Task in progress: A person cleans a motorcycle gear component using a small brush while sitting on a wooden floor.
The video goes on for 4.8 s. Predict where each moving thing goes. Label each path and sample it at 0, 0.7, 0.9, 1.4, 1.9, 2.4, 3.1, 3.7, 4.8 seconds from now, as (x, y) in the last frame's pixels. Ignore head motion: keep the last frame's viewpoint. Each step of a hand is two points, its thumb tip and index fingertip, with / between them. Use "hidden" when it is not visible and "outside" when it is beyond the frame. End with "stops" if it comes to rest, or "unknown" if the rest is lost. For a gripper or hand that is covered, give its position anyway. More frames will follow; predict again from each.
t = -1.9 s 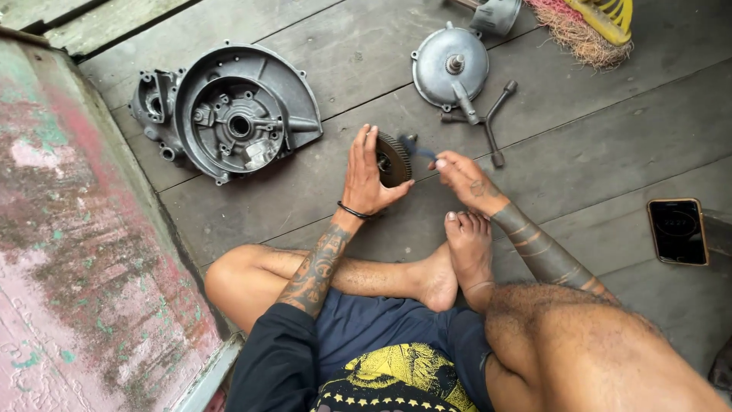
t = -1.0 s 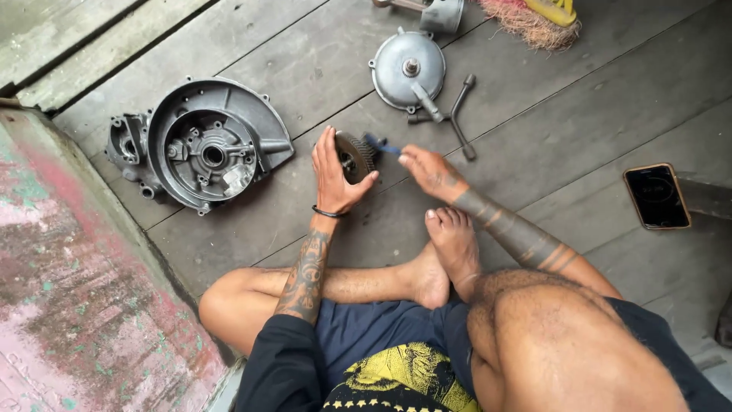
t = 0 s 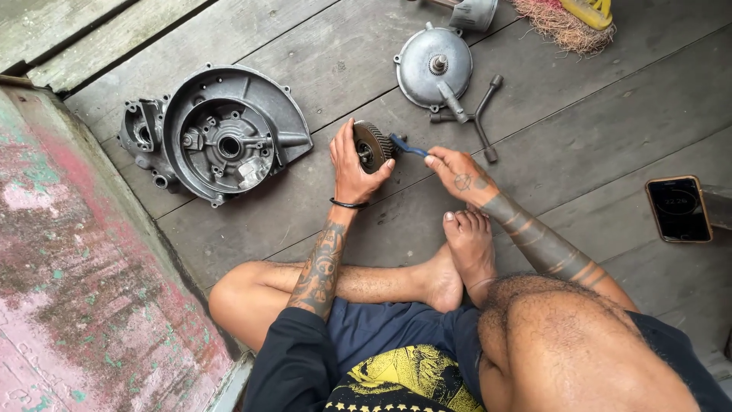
metal gear cluster on shaft: (373, 148) (373, 146) (373, 146) (373, 147) (372, 141) (368, 145) (373, 158) (374, 156) (356, 166)
small blue brush: (416, 151) (416, 149) (415, 154) (409, 152) (409, 146) (406, 150) (407, 149) (397, 151) (439, 143)
left hand: (397, 166)/(353, 119) (398, 165)/(354, 118) (399, 165)/(354, 118) (400, 166)/(354, 119) (397, 158)/(351, 116) (397, 160)/(344, 117) (405, 174)/(350, 128) (399, 172)/(363, 132) (363, 191)/(351, 174)
right hand: (430, 159)/(425, 165) (429, 161)/(424, 162) (426, 162)/(423, 163) (418, 163)/(416, 166) (418, 158)/(416, 165) (416, 162)/(412, 171) (417, 163)/(415, 165) (408, 161)/(404, 161) (453, 156)/(442, 161)

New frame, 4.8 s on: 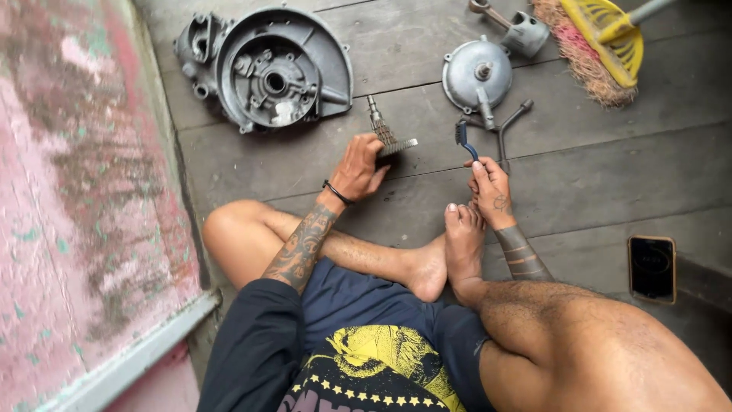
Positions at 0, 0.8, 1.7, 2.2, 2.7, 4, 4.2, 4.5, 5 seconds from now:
metal gear cluster on shaft: (390, 142) (405, 168) (405, 149) (412, 160) (423, 158) stops
small blue brush: (470, 149) (492, 149) (513, 162) (562, 194) (592, 242) (443, 139) (440, 134) (438, 128) (451, 137)
left hand: (387, 169)/(384, 147) (405, 186)/(408, 179) (395, 165)/(400, 161) (396, 182)/(395, 162) (398, 186)/(389, 149) (427, 188)/(399, 145) stops
right hand: (478, 164)/(467, 167) (499, 163)/(487, 165) (518, 176)/(505, 176) (543, 219)/(529, 218) (595, 242)/(575, 238) (457, 138)/(458, 137) (456, 126)/(457, 125) (452, 132)/(453, 130) (464, 138)/(460, 140)

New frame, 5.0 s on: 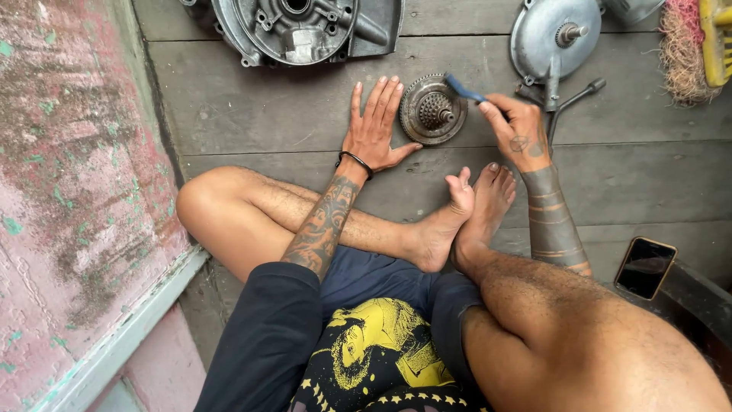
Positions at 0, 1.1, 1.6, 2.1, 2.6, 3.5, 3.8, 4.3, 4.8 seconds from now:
small blue brush: (472, 95) (473, 106) (494, 85) (502, 80) (504, 85) (478, 120) (477, 114) (493, 92) (487, 81)
left hand: (422, 145)/(402, 84) (415, 143)/(403, 85) (421, 145)/(404, 84) (410, 132)/(401, 85) (411, 129)/(401, 88) (405, 138)/(386, 86) (397, 122)/(390, 85) (413, 139)/(393, 82) (409, 127)/(391, 74)
right hand: (489, 103)/(481, 101) (494, 111)/(491, 108) (506, 101)/(501, 96) (509, 100)/(506, 93) (511, 107)/(507, 96) (493, 130)/(484, 120) (494, 127)/(486, 117) (501, 114)/(497, 100) (493, 99)/(494, 85)

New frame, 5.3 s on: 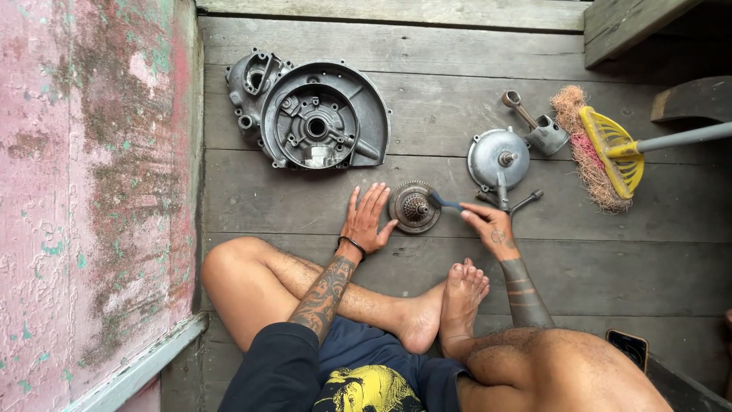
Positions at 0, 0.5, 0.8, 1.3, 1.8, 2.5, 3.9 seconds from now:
small blue brush: (451, 204) (451, 212) (454, 203) (455, 206) (455, 191) (438, 190) (458, 204)
right hand: (464, 218)/(462, 208) (463, 221)/(463, 209) (466, 213)/(466, 203) (466, 214)/(467, 205) (465, 198)/(464, 188) (449, 196)/(449, 188) (465, 220)/(465, 207)

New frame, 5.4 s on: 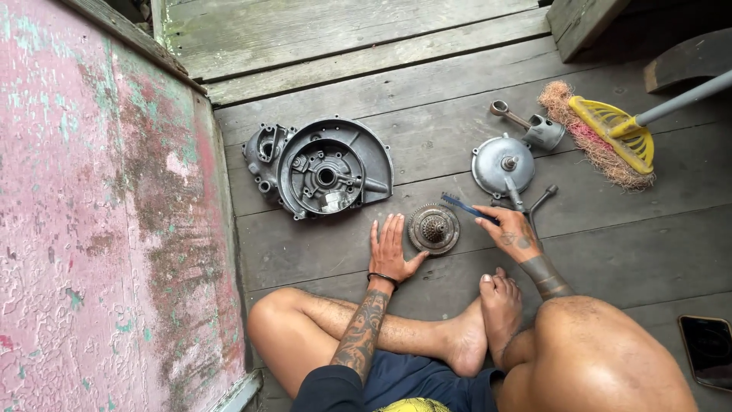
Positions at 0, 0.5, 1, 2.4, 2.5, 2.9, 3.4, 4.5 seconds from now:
small blue brush: (467, 208) (457, 209) (456, 212) (458, 210) (465, 203) (457, 213) (454, 203) (452, 206)
left hand: (430, 251)/(404, 215) (419, 240)/(404, 215) (427, 245)/(406, 215) (428, 246)/(407, 215) (430, 248)/(407, 215) (423, 240)/(407, 215) (425, 246)/(405, 217) (430, 249)/(405, 215)

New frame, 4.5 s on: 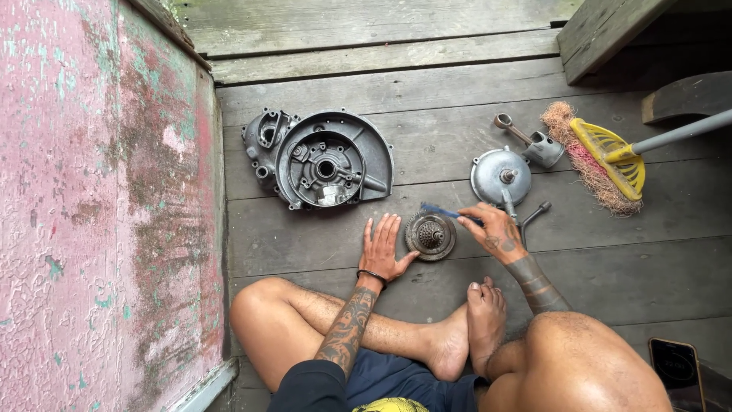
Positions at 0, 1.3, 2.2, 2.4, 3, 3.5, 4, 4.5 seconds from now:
small blue brush: (447, 213) (457, 219) (457, 216) (449, 225) (453, 220) (458, 214) (466, 213) (454, 225)
right hand: (462, 219)/(459, 216) (472, 226)/(470, 221) (468, 226)/(466, 221) (464, 227)/(461, 223) (467, 229)/(465, 223) (470, 224)/(463, 214) (475, 225)/(469, 217) (471, 231)/(466, 223)

